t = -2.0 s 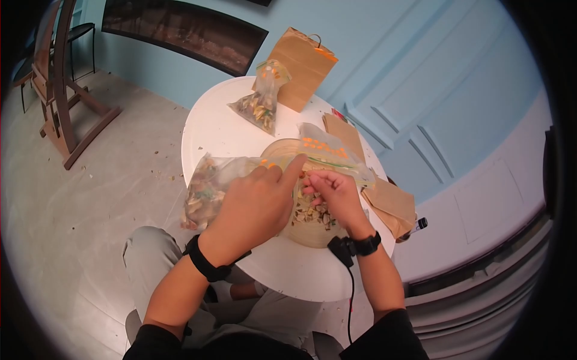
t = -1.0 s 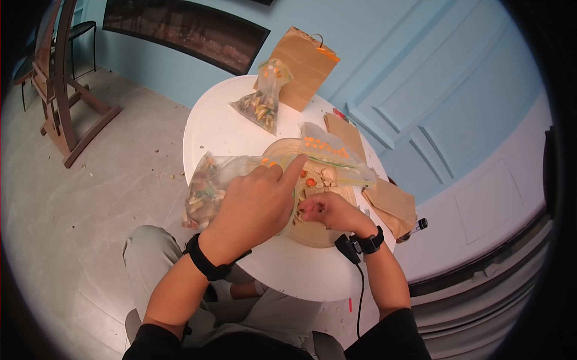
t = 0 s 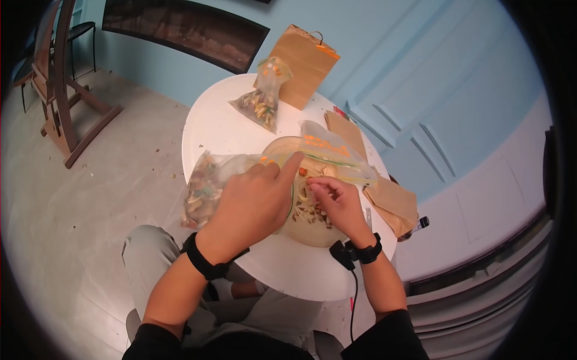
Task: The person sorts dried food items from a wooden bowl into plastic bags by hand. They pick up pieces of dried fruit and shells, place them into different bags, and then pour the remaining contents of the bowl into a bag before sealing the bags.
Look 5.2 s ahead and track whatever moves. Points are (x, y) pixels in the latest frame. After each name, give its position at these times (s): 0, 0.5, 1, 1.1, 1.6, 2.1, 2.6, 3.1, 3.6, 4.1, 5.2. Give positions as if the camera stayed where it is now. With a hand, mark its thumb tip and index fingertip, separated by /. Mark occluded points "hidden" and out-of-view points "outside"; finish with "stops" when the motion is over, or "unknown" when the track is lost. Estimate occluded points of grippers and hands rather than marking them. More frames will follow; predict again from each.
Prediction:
clear zip bag of dried food with green seal: (223, 183) (224, 182) (268, 169) (278, 170) (299, 184) (295, 183) (281, 178) (280, 179) (279, 179) (281, 180) (287, 184)
handful of pale dried slices: hidden (327, 175) (346, 175) (349, 177) (369, 178) (361, 176) (342, 177) (329, 176) (333, 175) (326, 181) hidden
right hand: (311, 192)/(308, 185) (321, 210)/(321, 206) (317, 161)/(313, 164) (318, 163)/(314, 166) (333, 164)/(331, 173) (330, 169)/(325, 172) (309, 185)/(298, 178) (300, 187)/(287, 172) (301, 178)/(289, 170) (296, 195)/(289, 185) (297, 200)/(293, 199)

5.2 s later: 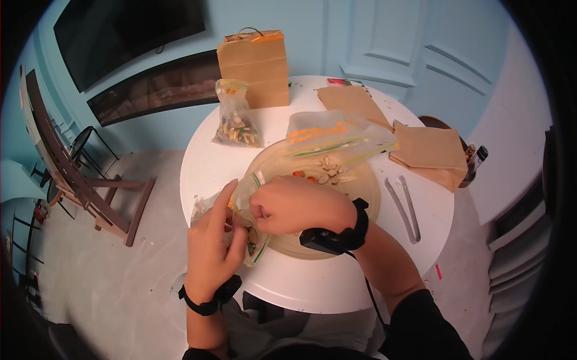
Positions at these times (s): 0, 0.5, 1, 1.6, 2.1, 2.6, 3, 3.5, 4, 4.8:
clear zip bag of dried food with green seal: (234, 216) hidden hidden (235, 214) (225, 214) (185, 226) (183, 230) (189, 228) (182, 227) (181, 228)
right hand: (267, 222)/(267, 221) (275, 211)/(279, 210) (271, 208)/(272, 205) (285, 189)/(284, 185) (327, 187)/(330, 186) (320, 196)/(314, 182) (318, 182)/(315, 179) (271, 190)/(259, 182) (284, 209)/(285, 204) (276, 191)/(274, 181)

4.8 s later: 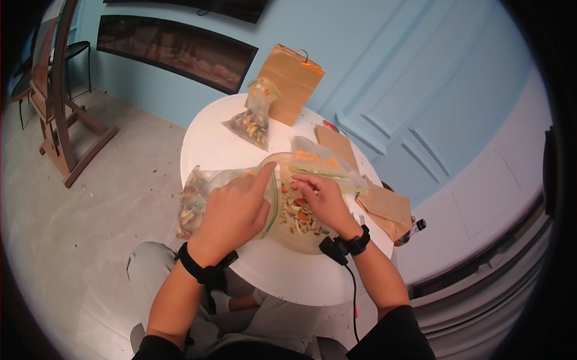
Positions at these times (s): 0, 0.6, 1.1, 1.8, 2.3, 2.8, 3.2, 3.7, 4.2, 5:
left hand: (260, 201)/(270, 164) (259, 200)/(269, 165) (257, 201)/(268, 165) (258, 199)/(268, 164) (259, 203)/(270, 171) (260, 203)/(271, 167) (259, 202)/(269, 167) (261, 203)/(272, 169) (262, 203)/(273, 173) (261, 203)/(271, 175)
right hand: (296, 190)/(292, 182) (295, 191)/(296, 187) (314, 184)/(313, 178) (307, 210)/(302, 199) (311, 201)/(307, 196) (290, 183)/(284, 179) (302, 199)/(307, 194) (301, 189)/(296, 189) (328, 208)/(322, 198) (328, 216)/(330, 214)

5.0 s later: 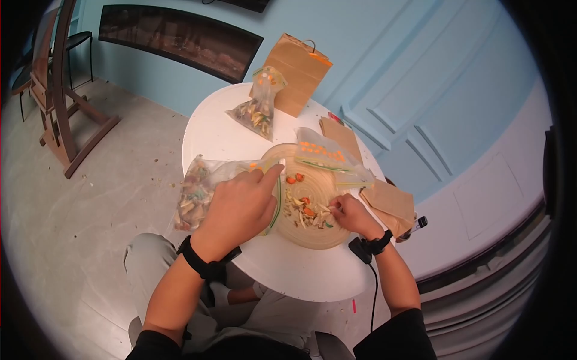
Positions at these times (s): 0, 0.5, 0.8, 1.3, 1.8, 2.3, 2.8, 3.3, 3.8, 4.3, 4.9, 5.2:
left hand: (266, 196)/(278, 167) (266, 198)/(277, 171) (268, 200)/(280, 173) (268, 200)/(279, 170) (262, 198)/(274, 157) (268, 201)/(281, 164) (268, 204)/(282, 167) (267, 203)/(280, 166) (267, 202)/(282, 166) (272, 207)/(286, 170) (263, 203)/(277, 166) (265, 204)/(280, 167)
right hand: (332, 210)/(334, 208) (324, 215)/(327, 213) (328, 207)/(327, 203) (323, 203)/(319, 196) (309, 201)/(306, 192) (324, 227)/(326, 225) (324, 225)/(326, 222) (291, 198)/(288, 190) (312, 218)/(311, 213) (313, 205)/(311, 199) (311, 216)/(312, 209) (311, 214)/(313, 212)

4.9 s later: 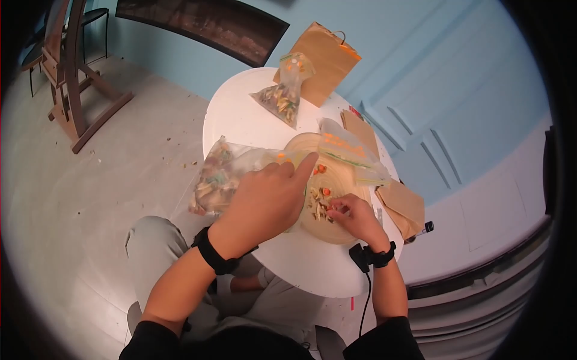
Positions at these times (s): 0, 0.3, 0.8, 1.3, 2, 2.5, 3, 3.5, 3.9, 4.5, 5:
left hand: (292, 193)/(311, 156) (295, 194)/(315, 157) (294, 195)/(314, 158) (300, 197)/(320, 159) (295, 197)/(314, 160) (296, 198)/(315, 164) (297, 198)/(313, 168) (296, 198)/(310, 168) (295, 198)/(309, 170) (295, 199)/(309, 171) (297, 199)/(315, 165)
right hand: (331, 210)/(333, 203) (331, 208)/(334, 205) (329, 206)/(330, 199) (315, 188)/(307, 181) (336, 209)/(338, 206) (343, 208)/(344, 206) (342, 208)/(343, 204) (340, 208)/(342, 205) (334, 216)/(335, 208) (329, 212)/(330, 211) (311, 198)/(306, 192)

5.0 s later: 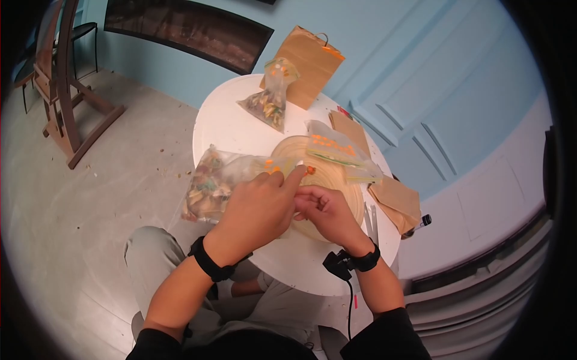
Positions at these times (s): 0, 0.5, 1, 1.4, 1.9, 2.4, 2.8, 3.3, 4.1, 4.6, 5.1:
right hand: (299, 198)/(294, 193) (309, 217)/(310, 207) (323, 206)/(322, 199) (331, 197)/(330, 197) (308, 206)/(312, 201) (312, 208)/(315, 207) (317, 194)/(319, 194) (304, 199)/(301, 195) (301, 203)/(304, 192) (315, 196)/(312, 197) (322, 199)/(321, 196)

